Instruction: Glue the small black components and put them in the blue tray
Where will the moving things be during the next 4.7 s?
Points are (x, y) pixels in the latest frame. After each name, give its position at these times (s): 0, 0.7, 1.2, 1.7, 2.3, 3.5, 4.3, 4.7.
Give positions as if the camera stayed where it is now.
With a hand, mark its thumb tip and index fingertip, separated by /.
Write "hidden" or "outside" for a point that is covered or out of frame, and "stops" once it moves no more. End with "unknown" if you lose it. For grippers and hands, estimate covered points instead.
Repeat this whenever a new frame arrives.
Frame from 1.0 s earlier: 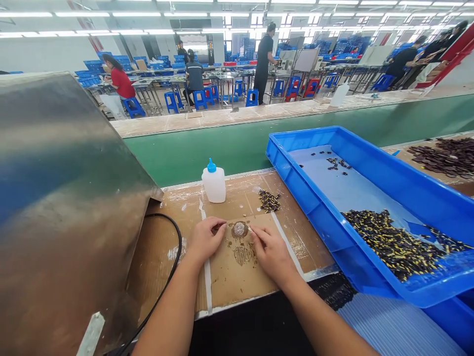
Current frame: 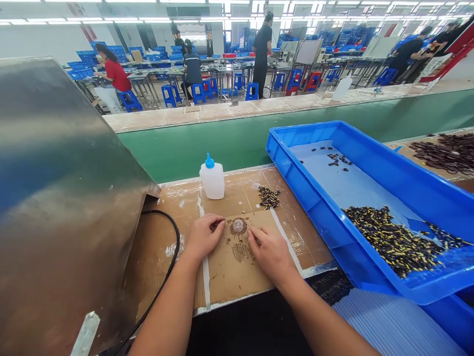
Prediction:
thin pale applicator stick: (249, 228) (252, 231) (247, 235) (250, 238) (254, 221) (243, 221) (252, 224) (252, 224)
left hand: (223, 222)/(226, 222) (224, 222)/(227, 222) (223, 222)/(227, 222) (224, 222)/(227, 222) (224, 223)/(227, 223) (224, 224)/(228, 224) (219, 219)/(223, 219) (206, 213)/(211, 212)
right hand: (250, 232)/(246, 226) (253, 234)/(249, 229) (248, 238)/(244, 231) (250, 240)/(248, 242) (257, 225)/(251, 220) (250, 225)/(244, 225) (260, 216)/(258, 214) (213, 193)/(218, 170)

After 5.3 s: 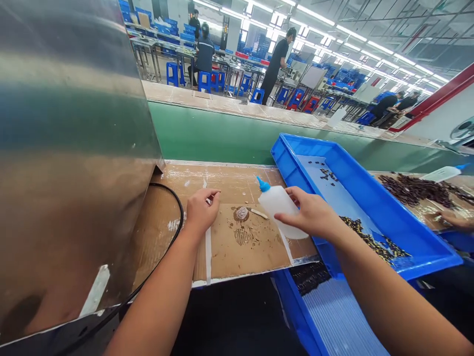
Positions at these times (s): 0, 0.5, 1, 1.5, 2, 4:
white glue bottle with blue cap: (281, 210) (279, 229) (276, 225) (279, 226) (264, 176) (231, 169)
left hand: (218, 194)/(221, 194) (217, 194)/(220, 193) (216, 194)/(220, 193) (216, 194)/(220, 194) (216, 194)/(219, 194) outside
right hand: (277, 214)/(280, 194) (279, 236)/(277, 215) (277, 234)/(275, 213) (278, 233)/(278, 215) (261, 180)/(268, 168) unknown

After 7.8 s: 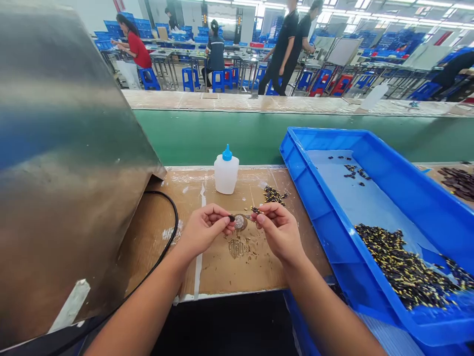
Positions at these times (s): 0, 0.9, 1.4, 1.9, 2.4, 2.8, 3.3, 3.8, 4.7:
small black and gold component: (255, 211) (230, 221) (233, 220) (235, 219) (237, 217) (239, 219) (228, 225) (227, 224) (227, 222)
small dark plastic piece: (231, 218) (225, 218) (225, 221) (228, 220) (227, 218) (220, 220) (215, 217) (219, 218) (222, 220)
left hand: (234, 217)/(228, 217) (218, 224)/(230, 215) (222, 229)/(226, 224) (223, 235)/(230, 229) (218, 231)/(226, 228) (219, 222)/(221, 224) (215, 217)/(212, 221) (219, 219)/(216, 220) (222, 221)/(220, 219)
right hand: (256, 215)/(256, 212) (232, 226)/(229, 223) unknown

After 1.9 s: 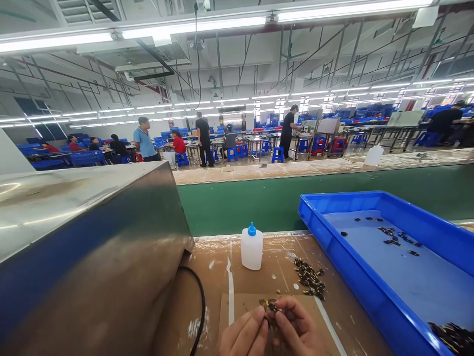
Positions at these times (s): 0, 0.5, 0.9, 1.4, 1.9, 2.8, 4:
small black and gold component: (273, 308) (274, 305) (278, 309) (268, 318) (266, 316) (265, 312) (269, 309)
small dark plastic piece: (265, 309) (264, 306) (257, 308) (252, 304) (256, 307) (260, 309) (264, 306)
left hand: (263, 333)/(270, 324) (257, 326)/(264, 322) (257, 311)/(258, 314) (253, 305)/(248, 309) (257, 307)/(253, 309) (260, 311)/(257, 307) (264, 317)/(267, 304)
right hand: (276, 312)/(275, 308) (278, 310)/(277, 306) (281, 310)/(279, 311) (274, 324)/(270, 319) (271, 325)/(266, 318) (270, 322)/(265, 315) (274, 317)/(271, 311)

